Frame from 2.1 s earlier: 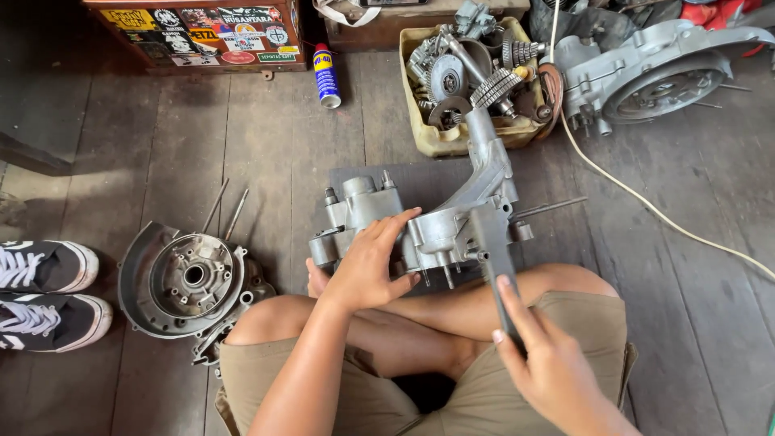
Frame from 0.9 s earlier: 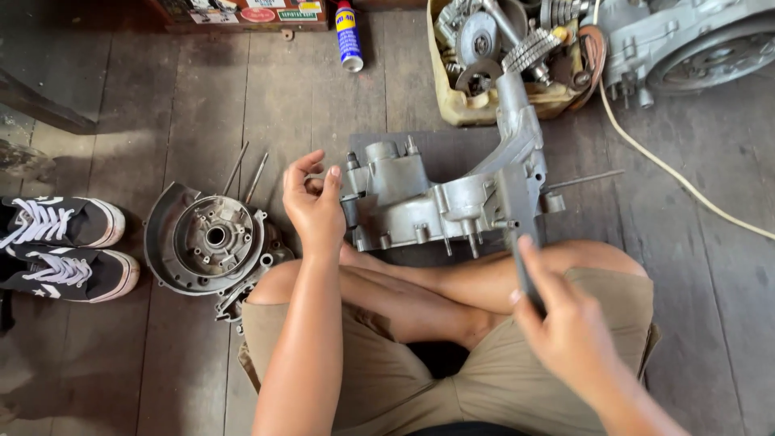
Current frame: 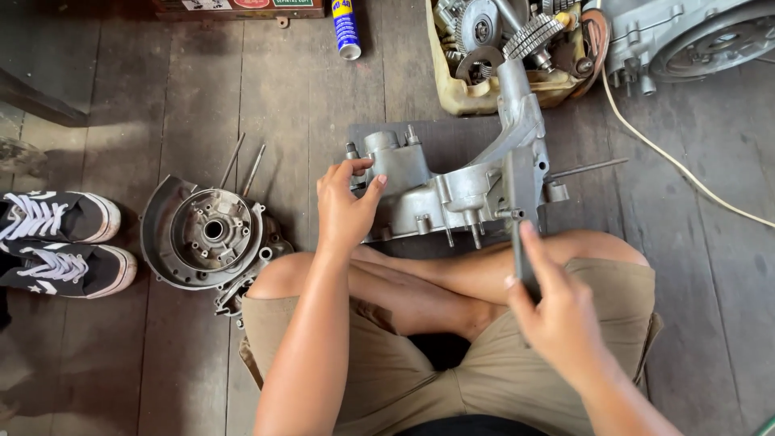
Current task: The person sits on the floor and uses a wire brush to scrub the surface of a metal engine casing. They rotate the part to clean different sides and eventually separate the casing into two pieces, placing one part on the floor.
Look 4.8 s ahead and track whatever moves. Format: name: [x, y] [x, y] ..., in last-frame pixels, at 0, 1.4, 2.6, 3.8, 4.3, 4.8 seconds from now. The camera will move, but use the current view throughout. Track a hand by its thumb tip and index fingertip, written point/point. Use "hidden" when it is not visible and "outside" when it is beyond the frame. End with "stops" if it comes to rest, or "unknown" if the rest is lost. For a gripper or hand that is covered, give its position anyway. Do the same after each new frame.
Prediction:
wire brush: [523, 236] [525, 260] [527, 255] [541, 236] [554, 221] [550, 222]
left hand: [384, 181]/[371, 165] [393, 197]/[378, 178] stops
right hand: [515, 282]/[532, 224] [526, 303]/[532, 238] [529, 305]/[534, 245] [547, 299]/[547, 237] [554, 289]/[552, 230] [552, 286]/[551, 227]

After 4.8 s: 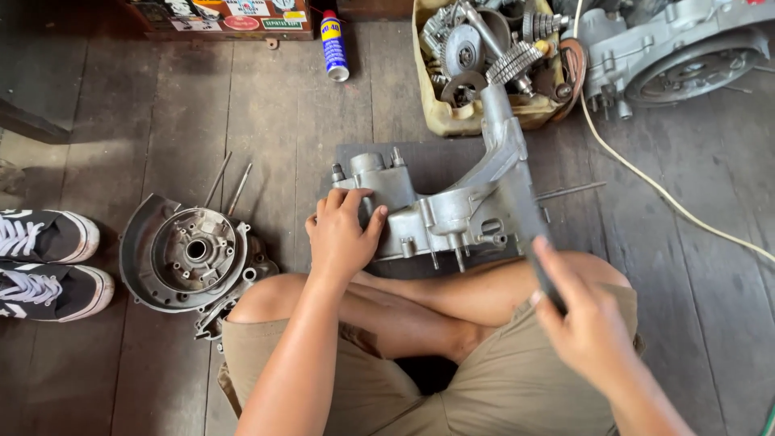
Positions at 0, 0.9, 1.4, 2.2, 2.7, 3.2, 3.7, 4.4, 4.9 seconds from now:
wire brush: [535, 240] [567, 271] [389, 297] [472, 254] [484, 259] [470, 292] [588, 331] [565, 302] [561, 292]
silver engine casing with arm: [442, 208] [437, 202] [442, 212] [440, 198] [438, 204] [446, 206] [447, 210] [469, 181] [447, 114]
left hand: [382, 210]/[369, 194] [392, 219]/[376, 197] [396, 317]/[409, 315] [378, 249]/[388, 197] [378, 247]/[391, 197] [394, 264]/[403, 196] [507, 208]/[481, 195] [515, 174]/[498, 163] [379, 30]/[387, 26]
right hand: [538, 303]/[536, 244] [536, 320]/[588, 268] [467, 340]/[478, 294] [491, 313]/[483, 267] [495, 319]/[495, 273] [486, 355]/[491, 308] [563, 381]/[600, 343] [545, 350]/[576, 315] [535, 342]/[574, 304]

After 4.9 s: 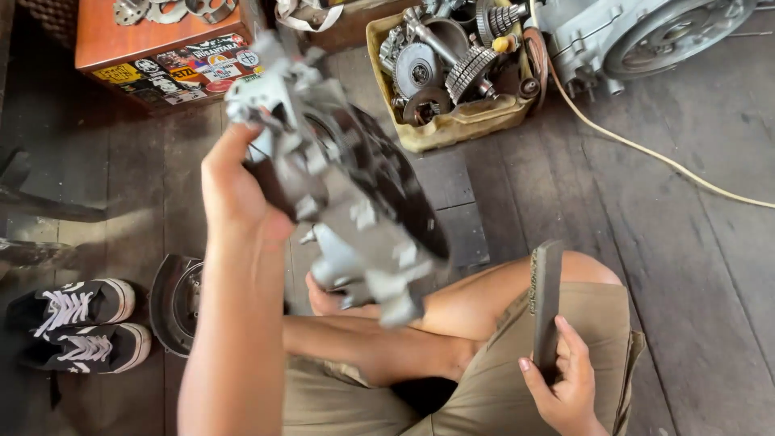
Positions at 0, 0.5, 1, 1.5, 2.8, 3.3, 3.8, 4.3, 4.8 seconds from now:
wire brush: [545, 309] [551, 304] [557, 300] [545, 302] [467, 240] [454, 232] [474, 236] [480, 248] [485, 219]
silver engine casing with arm: [339, 182] [300, 203] [385, 207] [394, 199] [399, 181] [389, 191] [382, 200] [389, 197] [380, 208]
left hand: [255, 126]/[274, 114] [256, 176]/[237, 181] [357, 175]/[342, 191] [380, 169]/[353, 160] [353, 183]/[354, 132] [364, 190]/[350, 133] [354, 186]/[365, 136] [357, 189]/[360, 138] [365, 194]/[370, 157]
right hand: [525, 365]/[559, 321] [533, 363]/[563, 318] [537, 362]/[568, 317] [532, 362]/[556, 315] [459, 296]/[473, 253] [490, 265]/[467, 235] [511, 268]/[484, 242] [479, 296]/[489, 257] [486, 264]/[496, 229]

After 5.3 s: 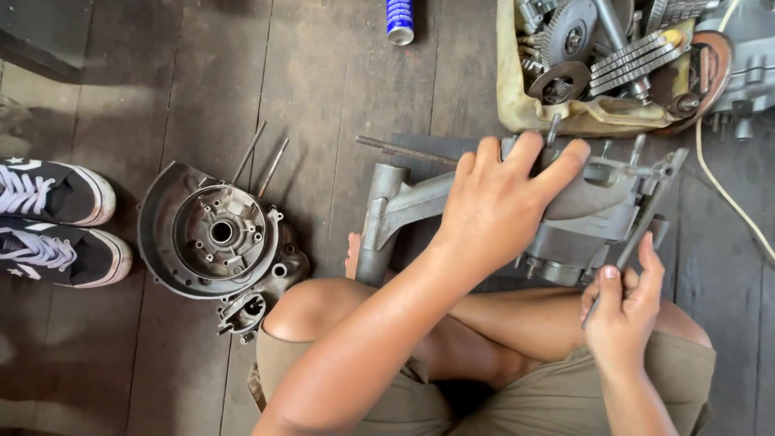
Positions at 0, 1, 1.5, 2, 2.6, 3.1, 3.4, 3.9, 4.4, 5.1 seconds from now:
wire brush: [637, 233] [615, 264] [651, 213] [662, 216] [658, 212] [636, 236] [619, 263] [638, 244] [639, 255] [635, 268]
silver engine casing with arm: [527, 206] [547, 215] [546, 215] [554, 215] [558, 221] [557, 214] [556, 214] [560, 218] [567, 224] [558, 213]
left hand: [531, 184]/[575, 140] [528, 197]/[576, 153] [516, 209]/[576, 150] [510, 215]/[573, 148] [516, 215]/[582, 152] [510, 206]/[575, 142] [511, 211]/[573, 142] [519, 209]/[582, 146] [524, 205]/[589, 151] [517, 213]/[579, 143]
right hand: [607, 272]/[643, 237] [589, 298]/[627, 265] [620, 258]/[657, 224] [621, 266]/[657, 231] [619, 275]/[659, 231] [605, 291]/[639, 250] [594, 311]/[628, 278] [605, 290]/[641, 255] [604, 302]/[647, 263] [604, 305]/[639, 271]

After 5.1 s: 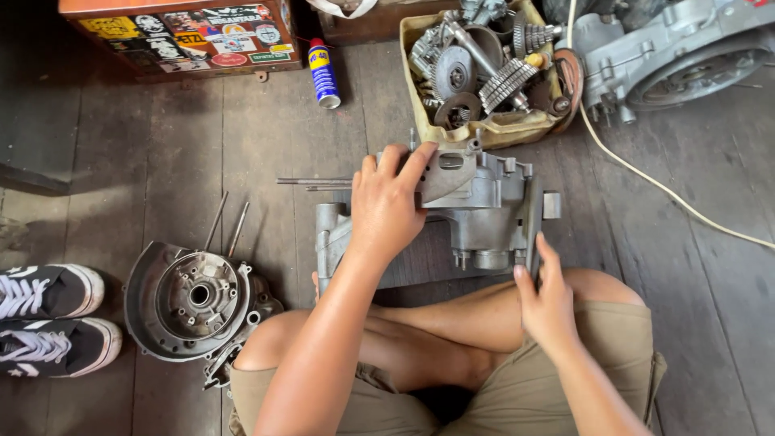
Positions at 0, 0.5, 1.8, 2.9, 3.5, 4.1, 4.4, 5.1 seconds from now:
wire brush: [533, 236] [528, 222] [521, 233] [517, 225] [511, 235] [518, 199] [519, 197] [508, 162]
right hand: [518, 274]/[539, 239] [516, 251]/[537, 222] [507, 264]/[527, 223] [501, 268]/[512, 230] [498, 267]/[514, 226] [513, 248]/[520, 202] [521, 247]/[521, 201] [537, 214]/[514, 164]

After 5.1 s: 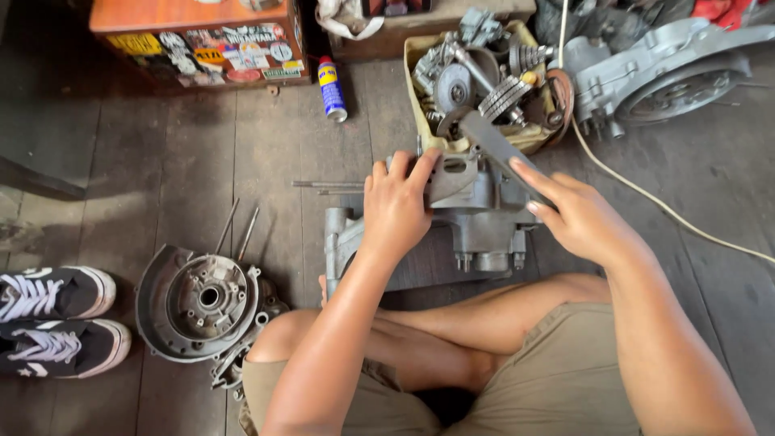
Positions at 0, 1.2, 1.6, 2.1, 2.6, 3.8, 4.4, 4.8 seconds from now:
wire brush: [509, 160] [514, 202] [525, 228] [518, 241] [523, 248] [519, 233] [517, 237] [517, 227]
silver engine casing with arm: [441, 208] [447, 200] [447, 197] [445, 202] [443, 211] [433, 188] [442, 186] [448, 191]
left hand: [417, 201]/[434, 150] [416, 204]/[438, 146] [421, 198]/[417, 138] [435, 200]/[417, 142] [424, 205]/[421, 158] [431, 196]/[424, 134] [423, 185]/[423, 123] [421, 194]/[424, 127]
right hand: [536, 210]/[514, 161] [502, 244]/[520, 205] [513, 264]/[533, 225] [509, 269]/[533, 231] [512, 267]/[537, 230] [503, 257]/[532, 221] [502, 264]/[527, 224] [503, 263]/[518, 225]

